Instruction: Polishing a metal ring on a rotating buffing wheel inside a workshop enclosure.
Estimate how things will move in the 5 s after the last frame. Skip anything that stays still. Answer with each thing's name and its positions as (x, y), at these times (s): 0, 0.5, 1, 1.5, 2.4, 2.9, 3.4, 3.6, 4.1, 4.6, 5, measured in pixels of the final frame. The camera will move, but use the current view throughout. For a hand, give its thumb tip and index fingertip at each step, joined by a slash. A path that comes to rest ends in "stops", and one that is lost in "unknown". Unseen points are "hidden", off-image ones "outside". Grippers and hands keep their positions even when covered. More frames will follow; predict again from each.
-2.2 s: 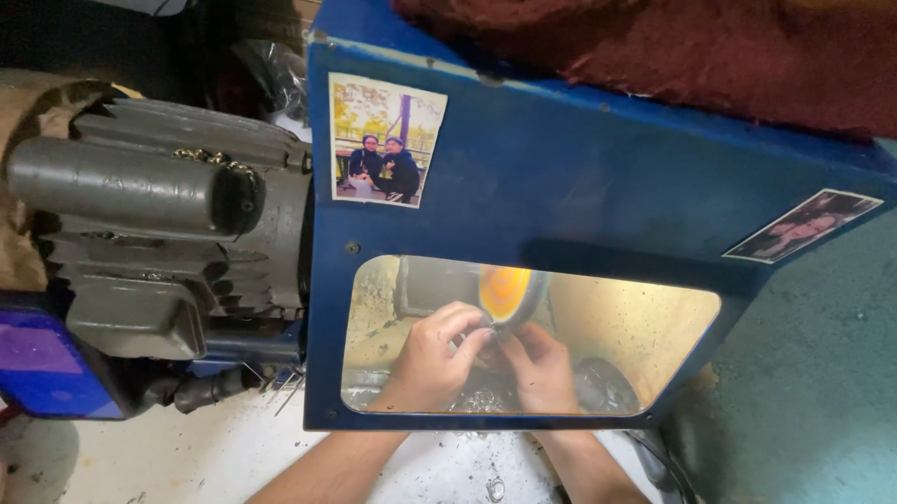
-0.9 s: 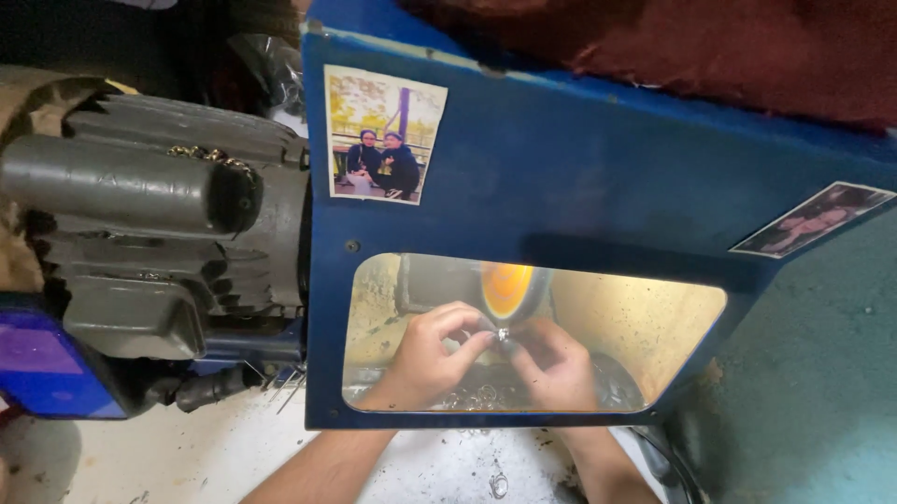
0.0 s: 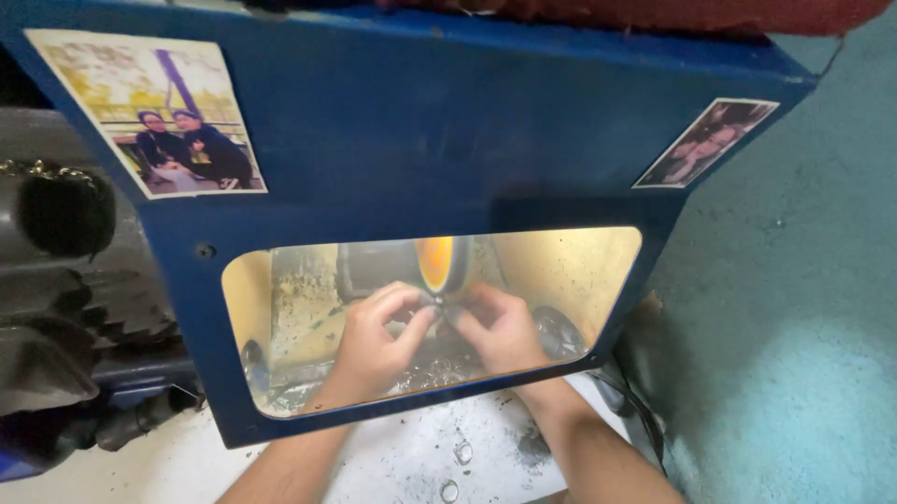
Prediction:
silver metal ring: (439, 301) (443, 336) hidden hidden hidden hidden hidden hidden hidden hidden hidden
silver metal ring: (464, 452) (464, 452) (464, 452) (463, 449) (425, 298) (427, 300) (429, 293) (429, 302) (432, 286) (409, 279) (407, 279)
left hand: (438, 312)/(433, 314) (412, 305)/(411, 302) (417, 298)/(415, 308) (404, 298)/(411, 293) (429, 315)/(419, 298) (428, 310)/(428, 310) (431, 296)/(431, 299) (429, 311)/(426, 310) (431, 295)/(443, 301) (399, 289)/(405, 302) (398, 288)/(406, 297)
right hand: (440, 319)/(444, 308) (449, 341)/(457, 339) (451, 348)/(461, 349) (465, 450)/(461, 429) (426, 309)/(426, 290) (434, 310)/(432, 312) (434, 298)/(430, 296) (425, 315)/(439, 302) (435, 292)/(432, 298) (442, 315)/(435, 300) (434, 312)/(427, 296)

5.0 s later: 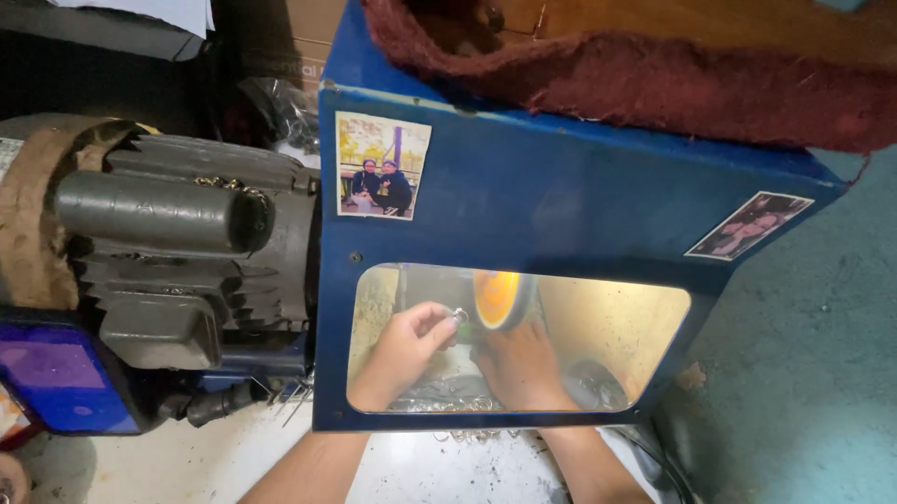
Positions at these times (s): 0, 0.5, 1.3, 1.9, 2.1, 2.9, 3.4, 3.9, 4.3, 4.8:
silver metal ring: (460, 315) (460, 316) (459, 314) (460, 318) (463, 321) (479, 331) (486, 348) (488, 357) (488, 349) (487, 335)
green polishing compound bar: (472, 336) (472, 348) (496, 360) (511, 347) (486, 358) hidden hidden hidden hidden hidden
left hand: (454, 320)/(460, 330) (454, 319)/(461, 328) (452, 317)/(458, 328) (453, 320)/(459, 322) (454, 320)/(461, 329) (479, 334)/(490, 346) (481, 353)/(485, 337) (485, 358)/(489, 359) (486, 360)/(481, 344) (497, 352)/(490, 334)
right hand: (479, 350)/(472, 335) (490, 366)/(477, 341) (484, 364)/(475, 352) (492, 349)/(498, 330) (473, 373)/(477, 344) (485, 340)/(483, 332) (498, 357)/(494, 349) (493, 359)/(478, 356) (491, 369)/(482, 353) (493, 343)/(484, 351)

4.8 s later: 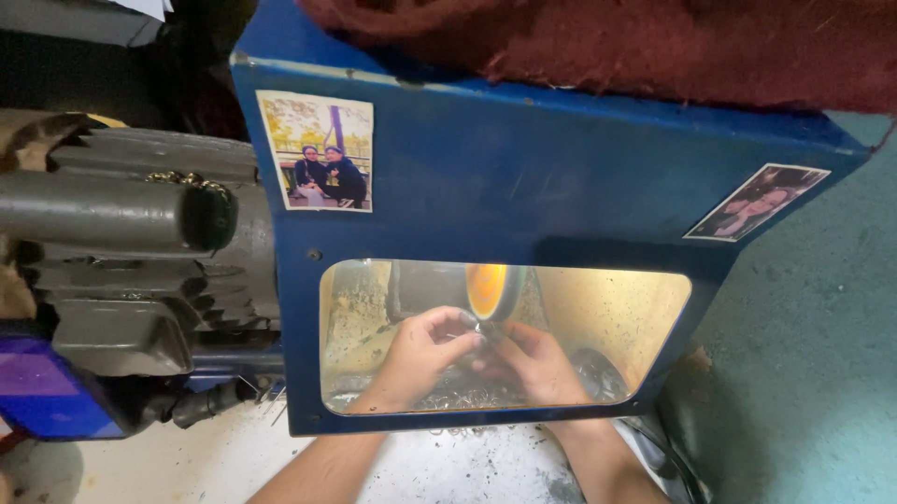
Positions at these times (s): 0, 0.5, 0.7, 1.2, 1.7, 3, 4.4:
silver metal ring: (479, 326) (476, 322) (478, 326) (483, 329) (488, 338) (470, 318) (439, 300)
left hand: (490, 344)/(483, 325) (481, 332)/(480, 325) (478, 341)/(477, 333) (483, 334)/(480, 332) (480, 341)/(481, 342) (469, 325)/(472, 331) (435, 302)/(439, 315)
right hand: (486, 335)/(478, 343) (483, 328)/(469, 322) (483, 332)/(473, 335) (484, 330)/(465, 329) (488, 336)/(481, 326) (480, 345)/(476, 326) (477, 349)/(471, 324)

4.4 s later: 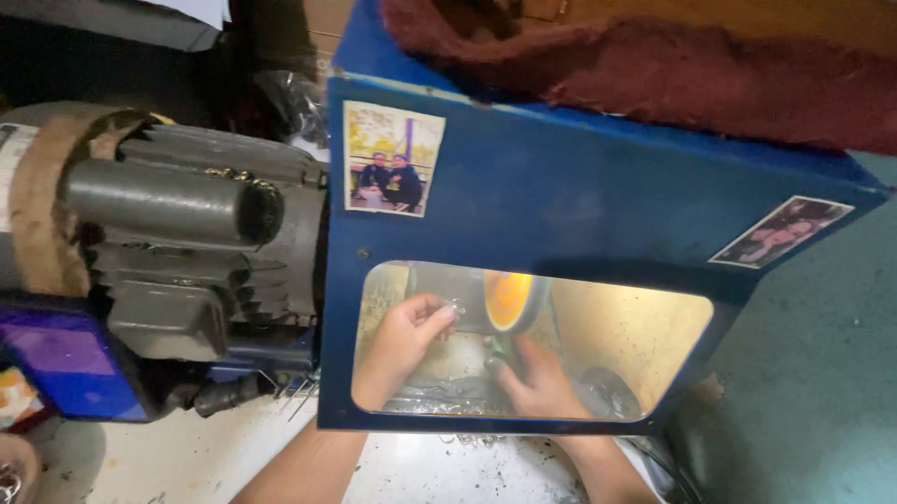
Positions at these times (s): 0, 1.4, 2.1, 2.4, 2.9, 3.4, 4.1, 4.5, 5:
silver metal ring: (457, 308) (482, 329) (495, 334) (497, 332) (494, 330) (496, 345) (490, 336) stops
left hand: (453, 310)/(456, 323) (477, 328)/(479, 345) (492, 332)/(503, 345) (494, 331)/(505, 342) (492, 331)/(502, 344) (490, 346)/(483, 356) (489, 338)/(489, 355) stops
right hand: (491, 359)/(485, 334) (492, 355)/(492, 329) (499, 339)/(497, 335) (500, 338)/(498, 338) (496, 336)/(494, 328) (494, 349)/(487, 334) (495, 342)/(481, 339) (499, 333)/(489, 341) (497, 340)/(490, 340)

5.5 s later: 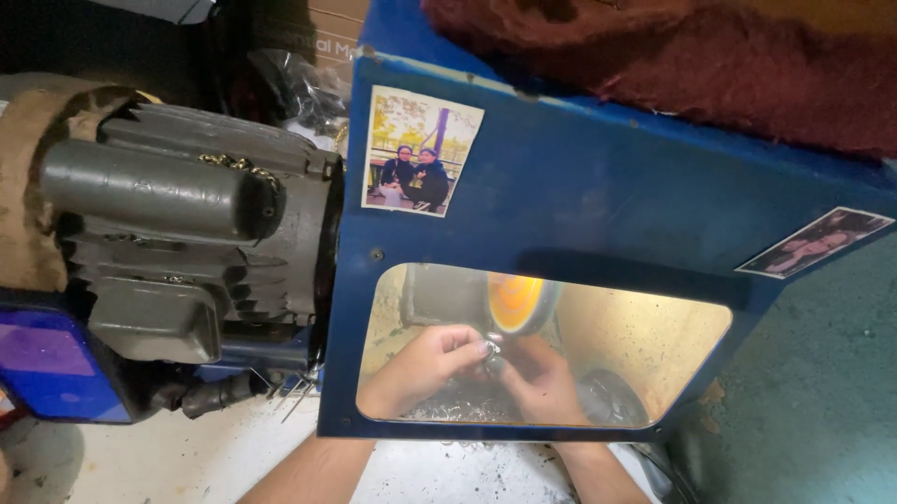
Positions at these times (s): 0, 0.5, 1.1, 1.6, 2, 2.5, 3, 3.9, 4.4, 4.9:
silver metal ring: (493, 347) (501, 345) (493, 330) (498, 335) (493, 327) (502, 356) (500, 339) (504, 343) (502, 352) (498, 333)
left hand: (488, 346)/(488, 367) (493, 354)/(494, 368) (491, 335)/(495, 357) (496, 336)/(502, 351) (494, 333)/(503, 342) (495, 361)/(496, 346) (502, 345)/(500, 345) (504, 347)/(507, 350) (499, 363)/(494, 351) (499, 336)/(501, 345)
right hand: (491, 359)/(492, 335) (497, 351)/(493, 342) (497, 333)/(492, 348) (505, 347)/(496, 344) (502, 334)/(492, 341) (506, 357)/(497, 374) (504, 341)/(488, 343) (511, 335)/(496, 349) (515, 351)/(509, 342) (504, 339)/(496, 345)

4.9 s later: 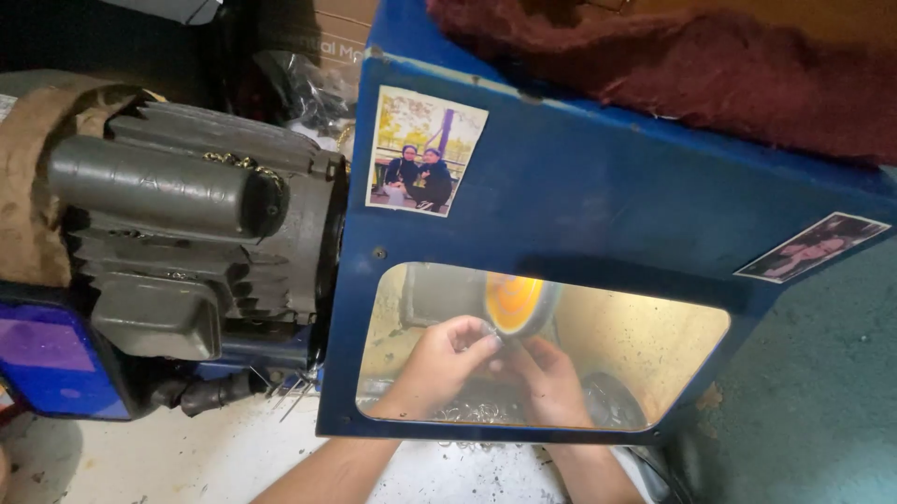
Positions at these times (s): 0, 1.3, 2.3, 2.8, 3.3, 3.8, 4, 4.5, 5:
silver metal ring: (498, 335) (505, 355) (510, 353) (513, 354) (511, 363) (510, 363) (509, 357) (504, 353) (511, 350)
left hand: (499, 338)/(500, 347) (498, 358)/(497, 352) (509, 355)/(511, 366) (511, 357)/(516, 369) (516, 376)/(510, 375) (510, 376)/(507, 373) (504, 368)/(498, 354) (497, 349)/(501, 361) (500, 358)/(509, 351)
right hand: (503, 340)/(495, 347) (504, 362)/(505, 351) (514, 355)/(509, 352) (517, 357)/(516, 359) (517, 370)/(515, 369) (509, 374)/(513, 369) (508, 368)/(512, 366) (498, 363)/(505, 357) (515, 347)/(507, 351)

